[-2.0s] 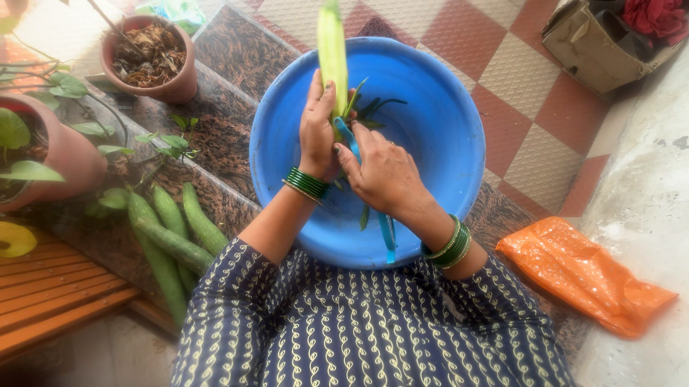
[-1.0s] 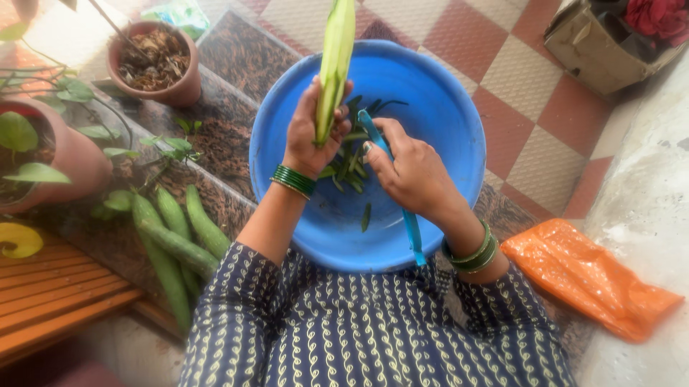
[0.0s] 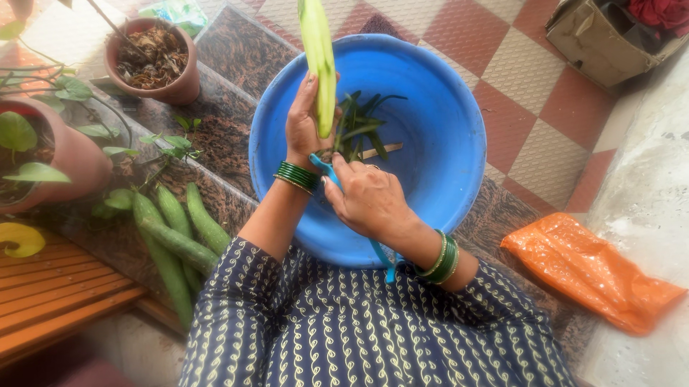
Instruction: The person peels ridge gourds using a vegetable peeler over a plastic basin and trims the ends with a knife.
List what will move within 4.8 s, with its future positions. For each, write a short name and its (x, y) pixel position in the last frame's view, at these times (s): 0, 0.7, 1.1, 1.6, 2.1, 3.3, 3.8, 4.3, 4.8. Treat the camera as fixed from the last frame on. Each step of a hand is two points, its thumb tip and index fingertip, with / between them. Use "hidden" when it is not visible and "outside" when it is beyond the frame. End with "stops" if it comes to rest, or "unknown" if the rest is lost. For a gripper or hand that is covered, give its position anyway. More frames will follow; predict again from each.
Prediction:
pale peeled ridge gourd: (320, 60) (378, 75) (391, 101) (342, 105) (392, 94) (325, 63) (322, 60) (318, 57) (395, 81)
blue vegetable peeler: (355, 210) (423, 122) (459, 116) (426, 136) (465, 81) (358, 201) (363, 187) (374, 208) (422, 108)
left hand: (311, 78)/(324, 64) (356, 124)/(356, 86) (339, 128)/(340, 71) (195, 94)/(252, 51) (352, 98)/(385, 92) (313, 84)/(311, 52) (321, 87)/(302, 47) (324, 87)/(298, 42) (381, 139)/(375, 85)
right hand: (326, 181)/(336, 153) (438, 74)/(422, 66) (470, 72)/(466, 61) (424, 105)/(427, 92) (465, 43)/(466, 32) (333, 191)/(343, 152) (336, 181)/(346, 141) (344, 212)/(344, 172) (417, 75)/(438, 49)

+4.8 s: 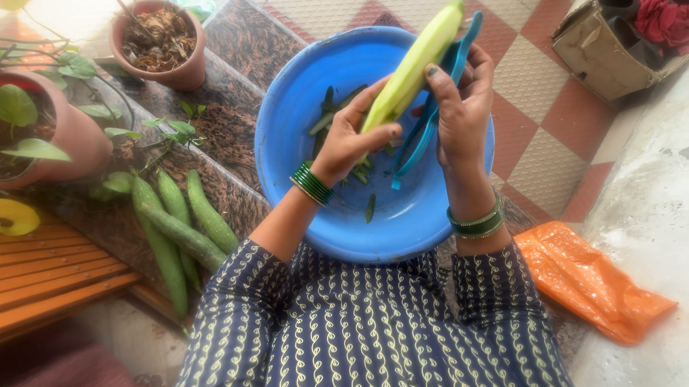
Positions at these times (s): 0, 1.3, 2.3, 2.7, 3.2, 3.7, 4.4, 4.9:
pale peeled ridge gourd: (411, 73) (343, 60) (380, 120) (330, 63) (326, 73) (310, 70) (304, 74) (322, 64)
blue vegetable peeler: (436, 102) (374, 199) (468, 122) (417, 154) (385, 165) (369, 195) (362, 189) (363, 182)
left hand: (393, 131)/(390, 77) (341, 80)/(325, 43) (334, 126)/(373, 99) (302, 62)/(341, 55) (305, 76)/(331, 65) (301, 76)/(297, 54) (285, 81)/(305, 66) (312, 77)/(322, 57)
right hand: (435, 68)/(456, 43) (345, 181)/(356, 144) (483, 79)/(478, 55) (410, 119)/(405, 96) (356, 159)/(370, 127) (337, 184)/(351, 152) (340, 177)/(353, 148) (341, 180)/(363, 146)

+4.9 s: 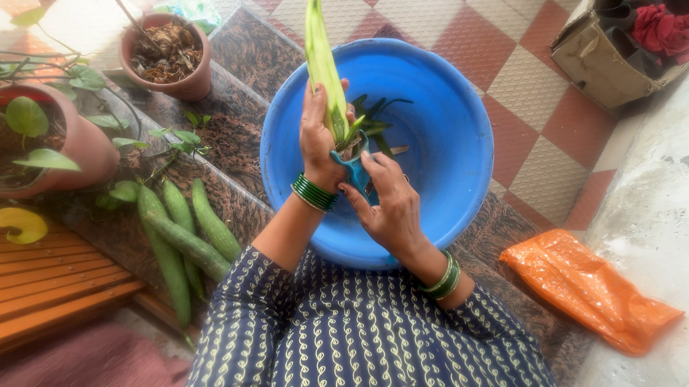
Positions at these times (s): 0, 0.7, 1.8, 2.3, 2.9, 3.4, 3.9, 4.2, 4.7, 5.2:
pale peeled ridge gourd: (325, 73) (316, 67) (346, 70) (343, 73) (341, 91) (295, 83) (306, 88) (309, 84) (320, 80) (319, 77)
blue vegetable peeler: (366, 188) (406, 182) (405, 172) (396, 202) (438, 197) (416, 171) (374, 178) stops
green-handled knife: (396, 151) (396, 151) (396, 151) (396, 151) (396, 151) (396, 151) (396, 151) (396, 151) (396, 151) (404, 135)
left hand: (315, 86)/(324, 67) (311, 76)/(292, 45) (331, 89)/(323, 45) (335, 86)/(317, 44) (347, 89)/(297, 58) (307, 84)/(235, 70) (312, 85)/(250, 70) (312, 84)/(256, 65) (332, 84)/(271, 56) (332, 83)/(273, 53)
right hand: (344, 186)/(366, 153) (380, 179)/(398, 146) (370, 171)/(385, 137) (362, 198)/(376, 163) (441, 157)/(412, 145) (396, 171)/(409, 133) (395, 159)/(397, 155) (409, 152)/(404, 147) (409, 154)/(404, 150) (413, 152)/(411, 148)

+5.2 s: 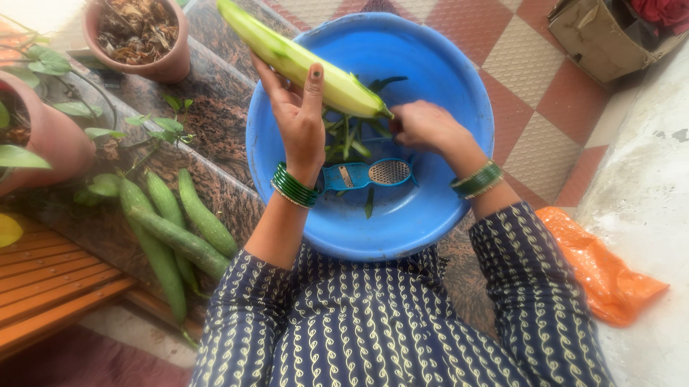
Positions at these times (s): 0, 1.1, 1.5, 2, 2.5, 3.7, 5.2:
pale peeled ridge gourd: (304, 65) (304, 57) (316, 67) (336, 76) (318, 75) (445, 122) (407, 118)
green-handled knife: (394, 129) (412, 111) (407, 107) (411, 107) (399, 116) (447, 94) (419, 110)
left hand: (317, 71)/(253, 40) (302, 71)/(250, 43) (310, 71)/(279, 41) (329, 77)/(310, 48) (329, 81)/(278, 47) (401, 102)/(397, 77) (332, 146)/(329, 143)
right hand: (405, 140)/(402, 136) (405, 117)/(376, 114) (408, 114)/(384, 130) (387, 119)/(382, 105) (400, 109)/(390, 142) (432, 122)/(442, 104) (401, 122)/(414, 95)

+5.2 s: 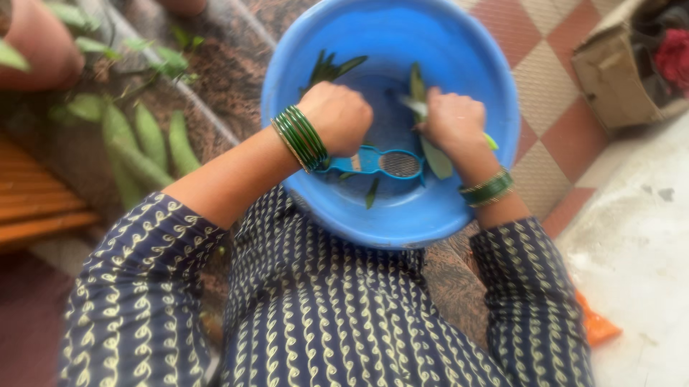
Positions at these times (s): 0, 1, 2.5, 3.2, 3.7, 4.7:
pale peeled ridge gourd: (428, 124) (407, 129) stops
blue vegetable peeler: (377, 162) (377, 162) (359, 165) (406, 70) (402, 46) (388, 219)
green-handled knife: (444, 118) (264, 145) hidden (360, 130) stops
long green ridge gourd: (143, 170) (143, 170) (334, 98) (328, 77) (330, 90) (291, 58)
left hand: (348, 133)/(345, 130) (139, 177)/(89, 174) (307, 52)/(352, 62) (302, 60)/(332, 42) (315, 77)/(341, 54) (243, 20)/(273, 11)
right hand: (418, 127)/(438, 103) (277, 162)/(276, 115) (362, 168)/(354, 137) (403, 97)/(409, 56) (393, 61)/(402, 11) (384, 240)/(373, 198)

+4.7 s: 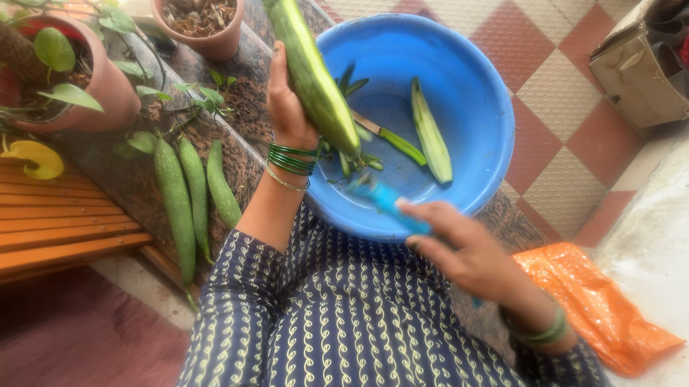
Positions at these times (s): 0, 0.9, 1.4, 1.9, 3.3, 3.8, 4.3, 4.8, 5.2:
blue vegetable peeler: (415, 220) (374, 160) (429, 231) (380, 73) (375, 91) (382, 204) (396, 115) (369, 112) (382, 224)
long green ridge gourd: (314, 75) (314, 78) (300, 70) (331, 85) (329, 89) (301, 78) (313, 80) (315, 87) (297, 74)
left hand: (273, 46)/(298, 35) (288, 53)/(310, 53) (271, 51)/(292, 38) (313, 63)/(339, 65) (316, 60)/(338, 51) (274, 49)/(294, 43) (278, 47)/(316, 41) (302, 55)/(329, 55) (268, 40)/(298, 42)
right hand: (413, 239)/(400, 200) (371, 178)/(366, 136) (423, 256)/(401, 215) (369, 87)/(370, 45) (371, 108)/(372, 68) (380, 218)/(373, 179) (395, 133)/(391, 92) (367, 132)/(365, 97) (383, 245)/(373, 208)

